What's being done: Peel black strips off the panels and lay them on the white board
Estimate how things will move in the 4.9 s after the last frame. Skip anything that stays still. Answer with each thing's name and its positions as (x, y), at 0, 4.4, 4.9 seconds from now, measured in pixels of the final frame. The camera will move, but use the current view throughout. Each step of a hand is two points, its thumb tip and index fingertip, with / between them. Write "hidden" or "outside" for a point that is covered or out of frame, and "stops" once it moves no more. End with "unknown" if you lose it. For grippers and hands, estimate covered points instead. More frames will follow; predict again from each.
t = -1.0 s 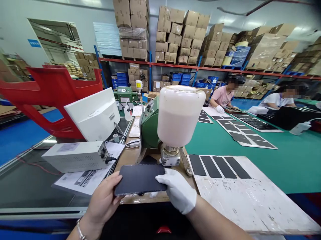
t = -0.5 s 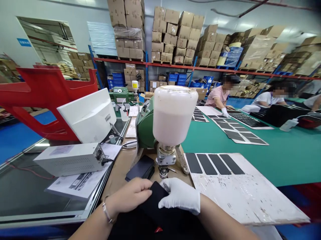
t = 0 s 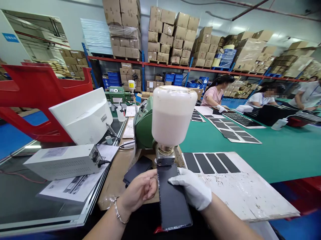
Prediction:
black rectangular panel: (173, 197) (212, 196) (212, 196)
black rectangular panel: hidden (162, 204) (184, 175)
right hand: (165, 183)/(161, 179) (164, 190)/(168, 184) (197, 178)/(195, 177)

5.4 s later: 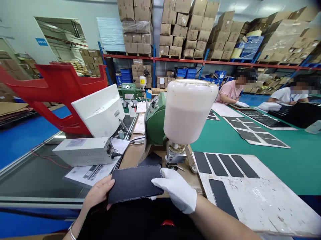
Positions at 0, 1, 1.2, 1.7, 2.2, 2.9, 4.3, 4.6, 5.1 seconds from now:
black rectangular panel: (135, 183) (157, 196) (151, 200) (241, 193) (241, 201) stops
black rectangular panel: (103, 220) (108, 207) (99, 216) (132, 210) (156, 206) hidden outside stops
thin metal tool: (179, 168) (179, 168) (179, 168) (179, 168) (179, 168) hidden (181, 176) (177, 169) (178, 170)
left hand: (116, 179)/(124, 182) (133, 171)/(153, 168) (123, 178)/(143, 172) (156, 177)/(169, 181) (163, 184)/(170, 180) (175, 223)/(175, 229) (178, 229)/(181, 233) (176, 230)/(179, 233) (176, 230)/(180, 232)
right hand: (151, 180)/(146, 180) (158, 176)/(152, 174) (147, 184)/(143, 178) (237, 182)/(234, 172) (200, 177)/(200, 171) unknown

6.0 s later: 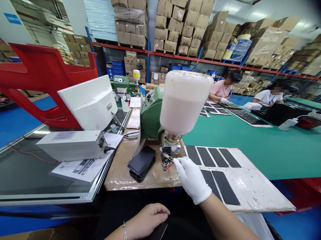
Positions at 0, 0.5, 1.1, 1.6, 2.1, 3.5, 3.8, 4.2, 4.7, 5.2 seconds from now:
black rectangular panel: (157, 232) (157, 232) (156, 233) (156, 234) (155, 235) (152, 237) (152, 238) (151, 239) outside outside
thin metal tool: (172, 159) (173, 159) (173, 160) (173, 160) (171, 161) (169, 159) (170, 160) (168, 159) (165, 174) (168, 163)
left hand: (168, 217)/(171, 217) (167, 217)/(171, 218) (166, 219)/(171, 218) (166, 219)/(170, 219) (165, 220)/(170, 218) (165, 219)/(168, 218) (165, 220)/(169, 218) stops
right hand: (174, 161)/(173, 164) (173, 161)/(177, 165) (174, 162)/(177, 165) (173, 161)/(177, 166) (172, 164)/(173, 166) (170, 161)/(170, 162) (169, 162)/(170, 165) (169, 163)/(167, 165) (168, 173)/(164, 173) (168, 164)/(166, 170)

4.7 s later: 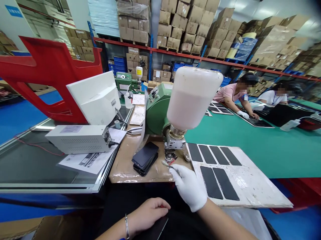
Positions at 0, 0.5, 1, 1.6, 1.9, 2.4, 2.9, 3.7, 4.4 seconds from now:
black rectangular panel: (155, 229) (153, 231) (154, 230) (154, 229) (155, 229) (155, 229) (155, 230) (156, 208) (191, 165)
thin metal tool: (170, 167) (172, 156) (168, 174) (170, 157) (168, 164) (167, 153) (170, 160) (176, 157) (182, 154)
left hand: (168, 211)/(172, 210) (168, 211)/(171, 210) (168, 211)/(172, 211) (168, 210)/(172, 210) (169, 210)/(173, 209) (169, 209)/(173, 209) (170, 211)/(173, 211) (169, 184)/(170, 188) (176, 162)/(176, 162)
right hand: (172, 165)/(169, 166) (173, 157)/(170, 163) (170, 174)/(167, 182) (171, 157)/(170, 163) (170, 166)/(167, 168) (169, 155)/(165, 160) (173, 164)/(169, 169) (179, 160)/(176, 159) (201, 164)/(208, 181)

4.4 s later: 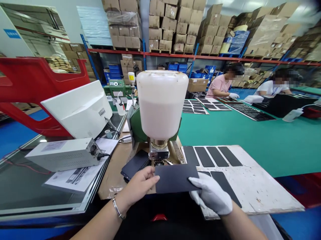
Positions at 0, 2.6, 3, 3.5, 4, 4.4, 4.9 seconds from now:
black rectangular panel: (177, 179) (184, 171) (132, 174) (142, 200) (167, 192) (133, 200) (243, 177)
left hand: (161, 177)/(162, 176) (167, 168)/(164, 177) (116, 171)/(116, 176) (135, 191)/(138, 198) (147, 168)/(154, 178) (103, 177)/(124, 180) (142, 164)/(137, 162)
right hand: (189, 177)/(196, 197) (196, 170)/(196, 172) (147, 173)/(145, 172) (152, 204)/(152, 189) (161, 182)/(158, 176) (126, 197)/(124, 184) (236, 169)/(236, 163)

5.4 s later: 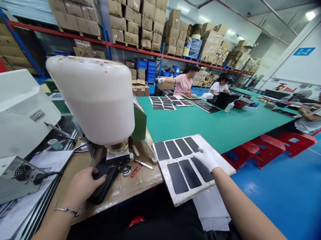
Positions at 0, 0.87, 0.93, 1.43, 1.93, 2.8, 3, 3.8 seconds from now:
black rectangular panel: (104, 176) (87, 186) (92, 197) (112, 232) (147, 185) (69, 203) (62, 215) (111, 211)
small bunch of black panels: (103, 180) (71, 194) (71, 209) outside outside outside hidden outside
left hand: (106, 174)/(98, 174) (89, 191)/(90, 182) (88, 205)/(96, 190) (105, 229)/(119, 217) (125, 192)/(126, 214) unknown
right hand: (196, 149)/(197, 146) (128, 194)/(128, 189) (126, 196)/(125, 186) (125, 224)/(117, 207) (165, 177)/(164, 183) (101, 184)/(107, 195) (95, 191)/(95, 204) (121, 182)/(115, 181)

